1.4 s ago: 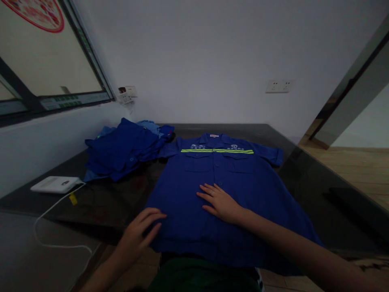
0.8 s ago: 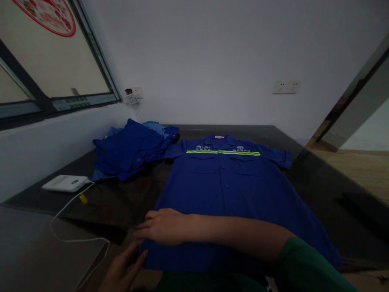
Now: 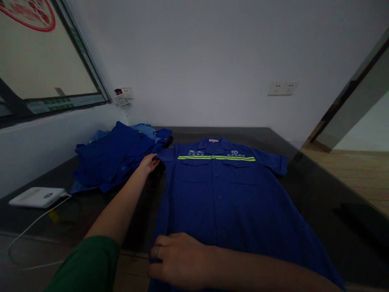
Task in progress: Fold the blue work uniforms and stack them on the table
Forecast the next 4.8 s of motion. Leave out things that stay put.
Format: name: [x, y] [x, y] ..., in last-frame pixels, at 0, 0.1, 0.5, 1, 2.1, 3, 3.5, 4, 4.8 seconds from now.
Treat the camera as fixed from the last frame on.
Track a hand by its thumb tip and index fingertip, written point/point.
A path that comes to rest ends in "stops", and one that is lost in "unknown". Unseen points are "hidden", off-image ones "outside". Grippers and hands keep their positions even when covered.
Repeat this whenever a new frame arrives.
left hand: [160, 155]/[156, 154] [163, 154]/[158, 152] [186, 144]/[187, 137] [219, 150]/[220, 142] [224, 150]/[223, 142] outside/[199, 272] outside outside outside/[177, 278]
right hand: [157, 273]/[157, 272] [160, 275]/[162, 274] [166, 276]/[164, 266] [180, 287]/[184, 263] outside outside [192, 183]/[189, 178] unknown

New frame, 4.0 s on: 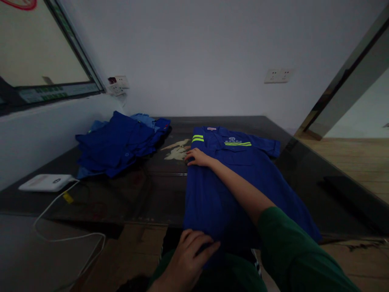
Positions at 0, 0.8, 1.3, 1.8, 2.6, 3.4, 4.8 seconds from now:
blue work shirt with reflective stripes: [219, 180] [219, 180] [223, 181] [220, 172] [217, 163] [214, 158] [214, 159]
left hand: [199, 255]/[220, 243] [183, 252]/[185, 238] [202, 244]/[199, 248] unknown

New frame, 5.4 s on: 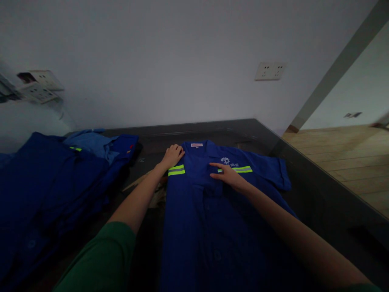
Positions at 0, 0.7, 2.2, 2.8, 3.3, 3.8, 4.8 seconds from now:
blue work shirt with reflective stripes: [205, 217] [207, 220] [208, 224] [208, 228] stops
left hand: [185, 152]/[183, 152] [196, 165]/[200, 164] [197, 185]/[201, 185] [202, 188]/[205, 176] [197, 183]/[196, 171] [188, 161]/[182, 152] [198, 165]/[194, 155]
right hand: [212, 174]/[210, 164] [216, 194]/[214, 173] [206, 194]/[202, 188] [208, 199]/[200, 193] [207, 218]/[201, 200] stops

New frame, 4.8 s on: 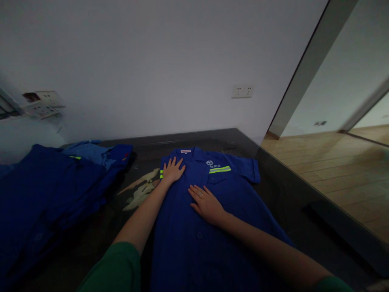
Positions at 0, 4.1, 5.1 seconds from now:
blue work shirt with reflective stripes: [194, 215] [193, 231] [192, 219]
left hand: [185, 166]/[181, 159] [162, 183]/[168, 175] [175, 192]/[180, 183]
right hand: [191, 204]/[187, 190] outside [186, 192]/[182, 185]

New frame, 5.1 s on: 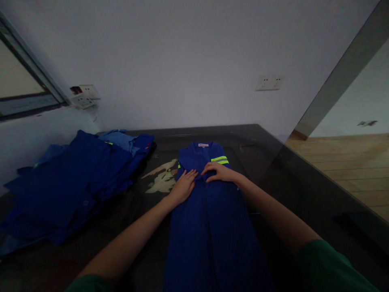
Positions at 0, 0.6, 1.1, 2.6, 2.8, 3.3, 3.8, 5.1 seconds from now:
left hand: [194, 182]/[199, 174] [199, 183]/[202, 182] [199, 185]/[199, 187] [214, 166]/[210, 154] [214, 166]/[210, 155] unknown
right hand: [205, 183]/[201, 176] [200, 174]/[201, 176] [198, 175]/[199, 176] [213, 146]/[218, 148] [213, 144]/[218, 146] [216, 143]/[219, 144] [221, 152]/[225, 152] [214, 151]/[219, 147]

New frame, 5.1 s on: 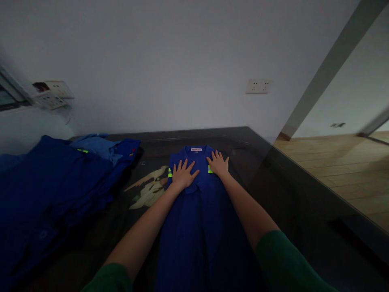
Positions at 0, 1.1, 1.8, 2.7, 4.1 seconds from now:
left hand: [199, 170]/[194, 162] [195, 169]/[192, 161] [209, 209]/[211, 193] outside/[218, 273] unknown
right hand: [208, 157]/[213, 152] [198, 174]/[201, 164] [215, 194]/[215, 181] [218, 264]/[209, 238] unknown

